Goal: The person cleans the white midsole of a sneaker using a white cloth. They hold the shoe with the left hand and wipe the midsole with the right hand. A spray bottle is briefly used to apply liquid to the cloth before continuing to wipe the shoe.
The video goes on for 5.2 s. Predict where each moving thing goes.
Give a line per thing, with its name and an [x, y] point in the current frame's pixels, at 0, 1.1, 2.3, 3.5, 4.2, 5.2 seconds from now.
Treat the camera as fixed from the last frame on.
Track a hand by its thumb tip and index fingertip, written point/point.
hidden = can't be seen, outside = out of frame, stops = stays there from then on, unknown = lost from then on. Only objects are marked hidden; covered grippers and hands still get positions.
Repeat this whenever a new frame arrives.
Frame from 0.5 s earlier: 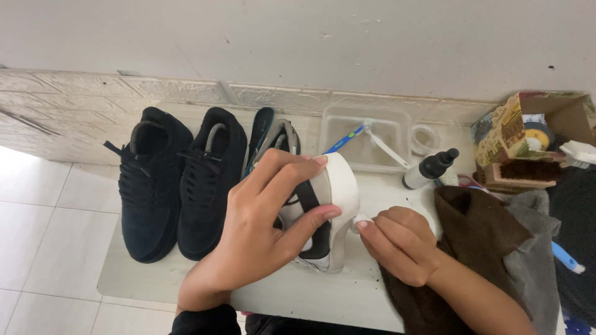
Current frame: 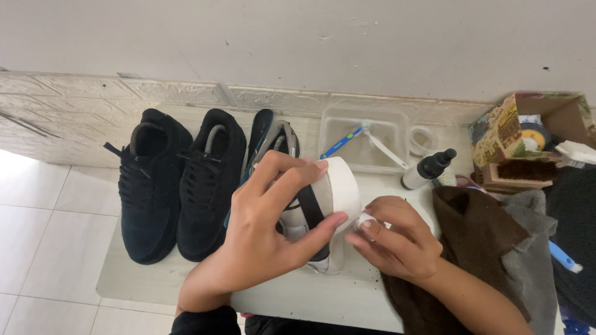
gray sneaker with white midsole: [322, 212] [325, 212] [327, 218] [328, 217] [322, 212] [325, 227]
small white cloth: [365, 222] [363, 224] [372, 219] [373, 216] [365, 221] [372, 235]
left hand: [344, 212]/[324, 169] [348, 216]/[325, 174] [352, 229]/[328, 178] [354, 227]/[328, 185] [357, 229]/[333, 183] [360, 244]/[341, 203]
right hand: [352, 236]/[365, 223] [363, 232]/[367, 225] [370, 232]/[374, 221] [376, 223]/[376, 215] [363, 230]/[369, 224] [373, 250]/[376, 239]

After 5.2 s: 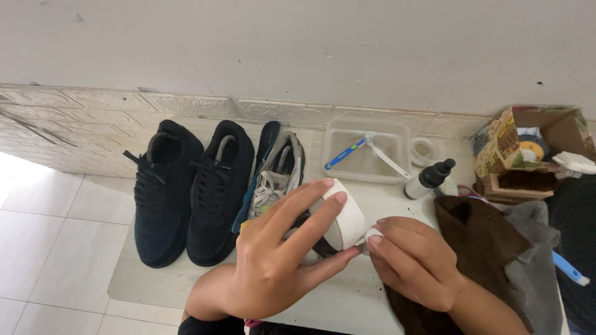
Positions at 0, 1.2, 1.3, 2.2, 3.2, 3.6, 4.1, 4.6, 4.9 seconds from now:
small white cloth: [372, 235] [373, 239] [373, 240] [363, 234] [371, 241] [373, 246] stops
left hand: [360, 241]/[343, 201] [360, 251]/[342, 210] [361, 251]/[341, 207] [353, 239]/[332, 195] [361, 246]/[345, 218] [361, 252]/[350, 225] [359, 256]/[349, 224] stops
right hand: [373, 250]/[377, 239] [375, 252]/[377, 241] [375, 255]/[377, 242] [363, 247]/[365, 236] [373, 254]/[377, 243] [374, 258]/[378, 247] stops

